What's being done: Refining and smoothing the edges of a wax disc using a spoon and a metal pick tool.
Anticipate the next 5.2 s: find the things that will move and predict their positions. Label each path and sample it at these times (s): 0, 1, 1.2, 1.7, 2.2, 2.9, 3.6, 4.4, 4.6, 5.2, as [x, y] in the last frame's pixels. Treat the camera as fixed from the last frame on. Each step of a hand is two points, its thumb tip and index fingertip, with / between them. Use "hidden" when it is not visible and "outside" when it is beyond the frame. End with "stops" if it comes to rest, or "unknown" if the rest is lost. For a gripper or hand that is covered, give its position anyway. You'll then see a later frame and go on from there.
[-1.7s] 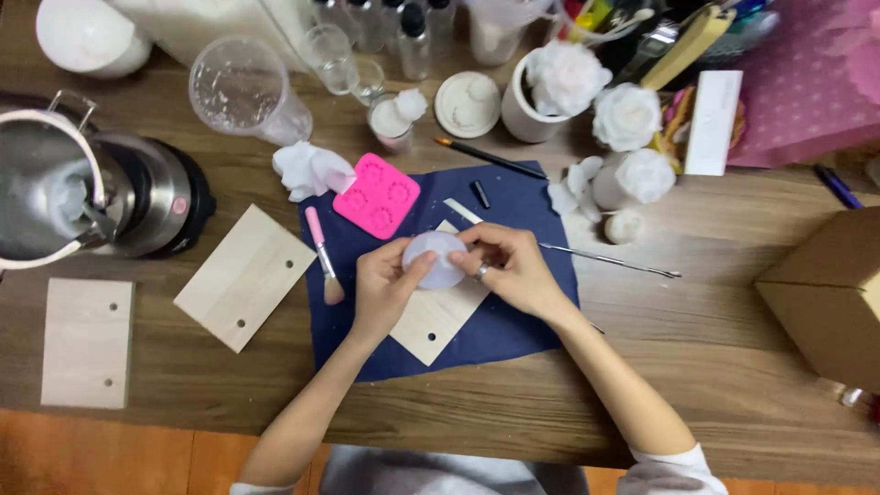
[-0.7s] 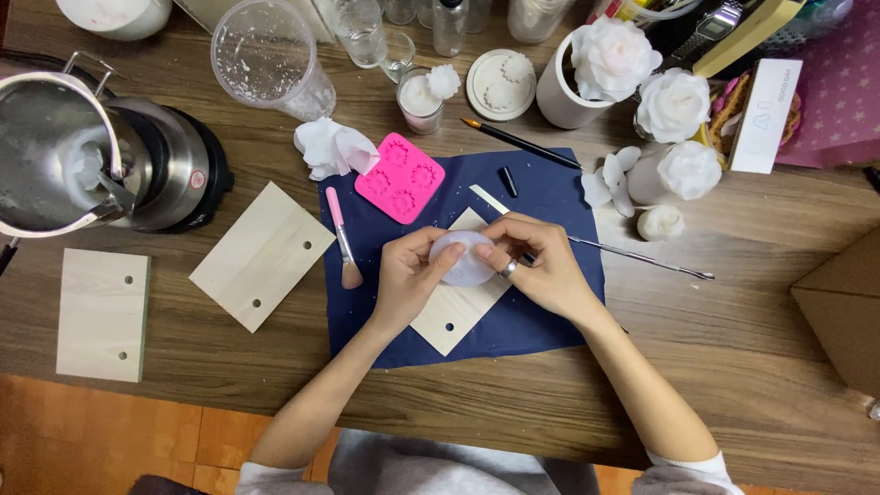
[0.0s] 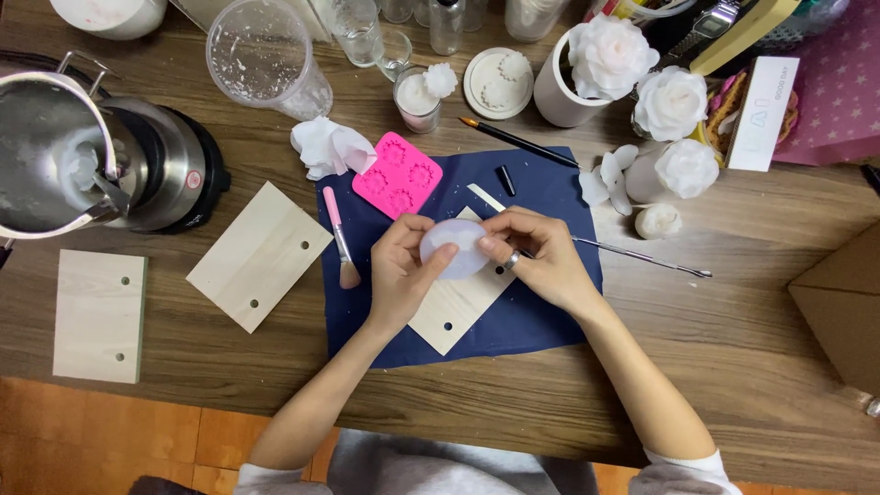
round translucent lilac silicone mold: [455, 249] [457, 260] [457, 261] [451, 256] [457, 254] [480, 259] [482, 256] [483, 265] [483, 266] [459, 214]
left hand: [453, 247]/[440, 235] [471, 256]/[463, 247] [466, 249]/[463, 247] [459, 245]/[452, 240] [461, 243]/[456, 239] [455, 245]/[463, 250] [450, 239]/[460, 249] [468, 258]/[469, 264] [468, 253]/[469, 263] [449, 241]/[457, 234]
right hand: [479, 241]/[475, 238] [477, 245]/[470, 245] [477, 245]/[469, 247] [468, 261]/[466, 237] [475, 251]/[474, 245] [490, 233]/[485, 241] [496, 232]/[493, 240] [476, 244]/[475, 244] [472, 243]/[480, 229] [462, 249]/[468, 222]

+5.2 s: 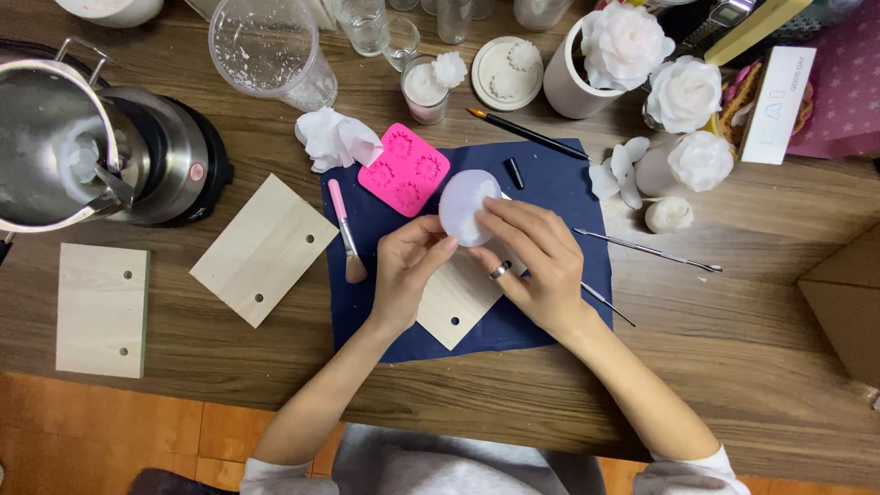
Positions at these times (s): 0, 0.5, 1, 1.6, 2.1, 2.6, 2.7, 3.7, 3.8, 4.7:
round translucent lilac silicone mold: [470, 208] [472, 207] [469, 207] [478, 227] [468, 233] [472, 232] [476, 232] [465, 232] [465, 234] [457, 224]
left hand: [459, 235]/[467, 228] [461, 238]/[472, 231] [455, 238]/[461, 229] [464, 254]/[462, 240] [477, 248]/[467, 240] [462, 239]/[468, 244] [473, 243]/[473, 242] [466, 247]/[454, 246] [468, 244]/[455, 245] [471, 252]/[443, 202]
right hand: [473, 243]/[479, 215] [481, 243]/[481, 216] [479, 245]/[484, 214] [492, 237]/[491, 235] [481, 244]/[479, 241] [488, 237]/[485, 236] [489, 235]/[487, 233] [485, 250]/[488, 248] [486, 245]/[489, 239] [481, 243]/[483, 213]

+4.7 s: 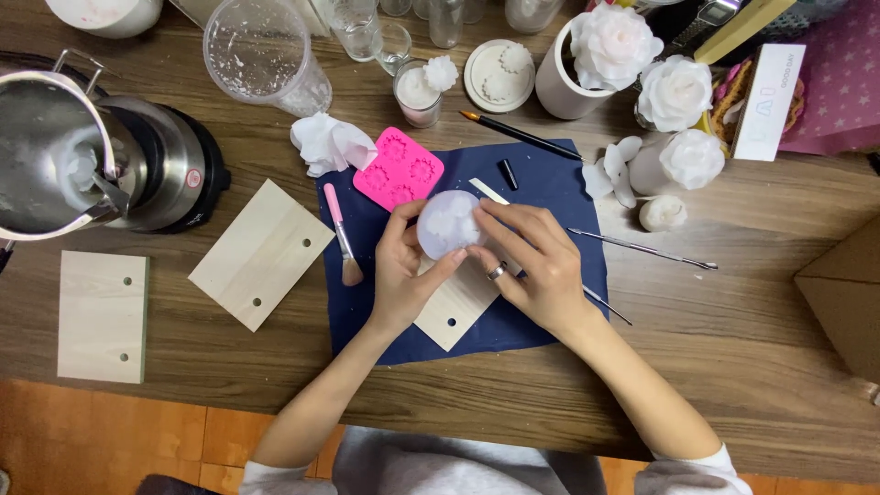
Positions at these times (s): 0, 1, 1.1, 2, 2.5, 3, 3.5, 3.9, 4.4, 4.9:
round translucent lilac silicone mold: [450, 226] [454, 227] [455, 228] [459, 230] [459, 229] [457, 230] [463, 223] [469, 228] [466, 232] [461, 233]
thin white wax scrap: hidden hidden hidden [481, 228] [485, 223] [492, 216] [498, 211] [495, 218] [496, 218] [503, 214]
left hand: [464, 254]/[436, 204] [465, 256]/[454, 223] [466, 256]/[454, 221] [473, 259]/[458, 216] [474, 255]/[458, 213] [470, 255]/[454, 217] [471, 257]/[458, 220] [474, 259]/[464, 224] [470, 257]/[460, 227] [461, 248]/[451, 227]
right hand: [474, 244]/[474, 214] [471, 244]/[473, 228] [474, 244]/[476, 233] [488, 231]/[487, 231] [490, 222]/[496, 225] [503, 212]/[499, 216] [485, 227]/[492, 201] [491, 219]/[499, 217] [492, 218]/[500, 219] [504, 214]/[506, 214]

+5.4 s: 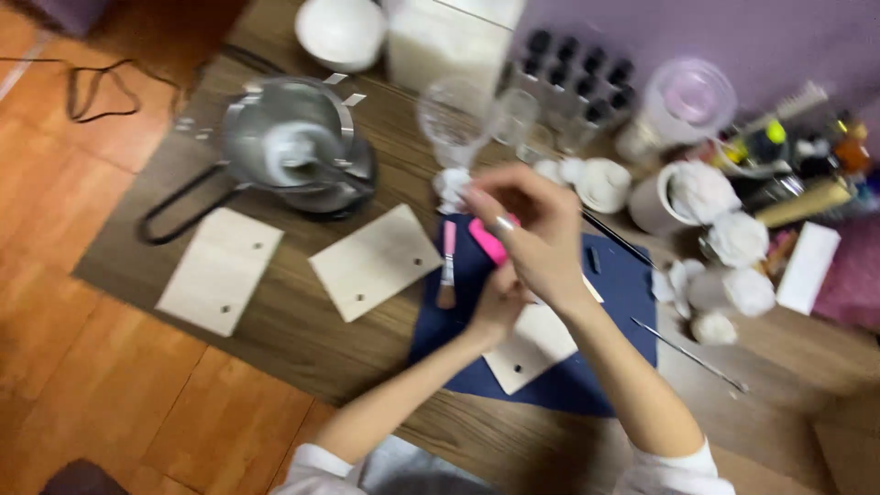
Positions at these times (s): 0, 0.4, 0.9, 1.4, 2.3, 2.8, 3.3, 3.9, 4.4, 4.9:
round translucent lilac silicone mold: [565, 277] [569, 268] [548, 285] [541, 285] [538, 294] [543, 292] [542, 289] stops
left hand: [541, 282]/[541, 262] [547, 279]/[546, 272] [546, 282]/[544, 258] [551, 290]/[550, 274] [550, 287]/[548, 287] [553, 289]/[551, 284] [549, 291]/[551, 281] [549, 290]/[553, 279] [545, 285]/[546, 275] [544, 284]/[540, 271]
right hand: [463, 198]/[467, 184] [297, 92]/[294, 82] [574, 267]/[571, 264] [564, 280]/[564, 268] [562, 289]/[559, 279] [572, 287]/[568, 277] [567, 284]/[566, 283] [571, 284]/[567, 285] [567, 281]/[567, 284] [568, 279]/[570, 276]

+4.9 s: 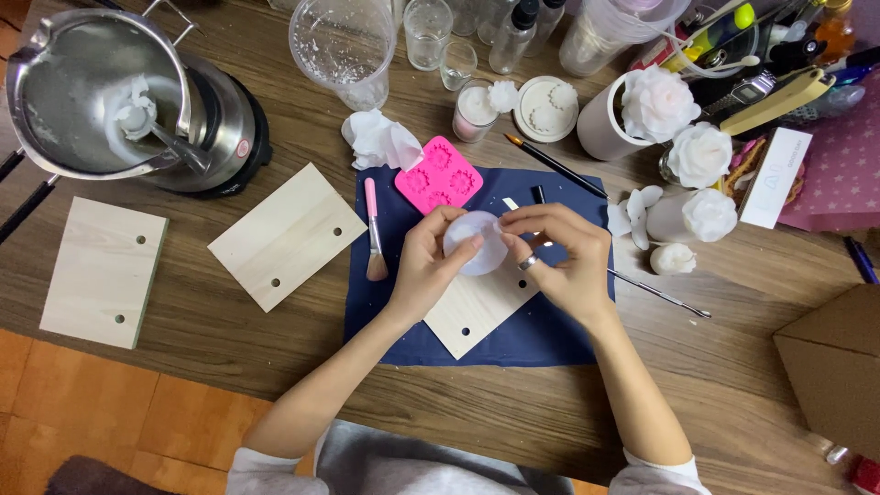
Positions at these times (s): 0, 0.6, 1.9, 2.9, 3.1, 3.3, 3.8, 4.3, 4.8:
round translucent lilac silicone mold: [474, 242] [476, 243] [479, 247] [489, 271] [483, 270] [480, 270] [491, 278] stops
small white wax flower: hidden [522, 259] [510, 248] [532, 255] [518, 257] [508, 259] [503, 255] [485, 236] [476, 237]
left hand: [480, 238]/[475, 224] [477, 236]/[476, 210] [484, 240]/[482, 211] [493, 269]/[499, 223] [494, 275]/[504, 229] [501, 279]/[507, 234] [489, 255]/[502, 234] [483, 237]/[486, 226] [480, 241]/[475, 239]
right hand: [500, 234]/[502, 229] [531, 249]/[522, 252] [509, 256]/[508, 236] [536, 253]/[526, 251] [519, 259]/[511, 252] [505, 271]/[505, 246] [506, 261]/[512, 224] [491, 246]/[489, 226] [484, 244]/[482, 236]

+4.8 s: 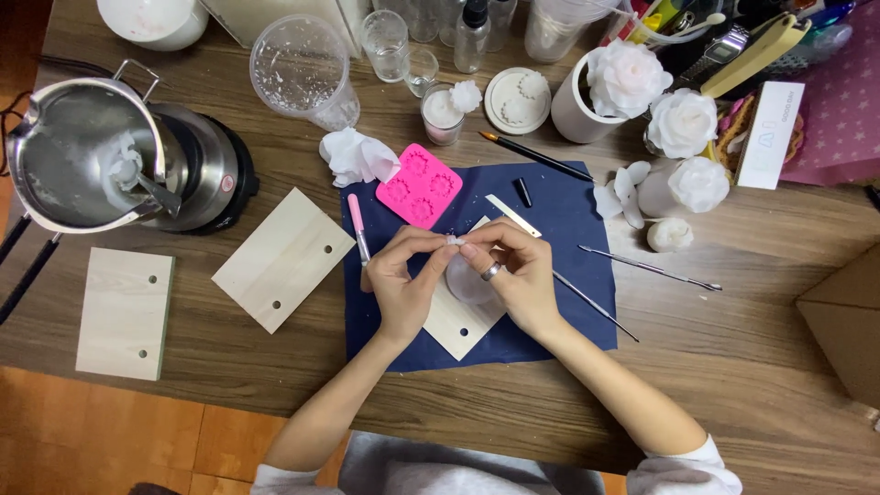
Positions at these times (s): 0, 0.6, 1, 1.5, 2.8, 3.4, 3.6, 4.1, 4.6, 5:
small white wax flower: [454, 241] [454, 239] [455, 240] [455, 240] [462, 253] [465, 256] [470, 244] [458, 241] [440, 230] [427, 234]
left hand: [457, 244]/[452, 243] [455, 241]/[457, 236] [454, 242]/[458, 241] [458, 246]/[460, 240] [463, 254]/[470, 255] [468, 255]/[477, 268] [481, 268]/[473, 254] [464, 246]/[463, 237] [441, 233]/[444, 239] [424, 235]/[429, 239]
right hand: [462, 246]/[460, 239] [457, 243]/[459, 234] [457, 246]/[456, 240] [455, 246]/[454, 244] [466, 251]/[465, 244] [463, 254]/[463, 254] [471, 241]/[467, 241] [464, 243]/[462, 241] [486, 219]/[480, 232] [485, 222]/[480, 236]

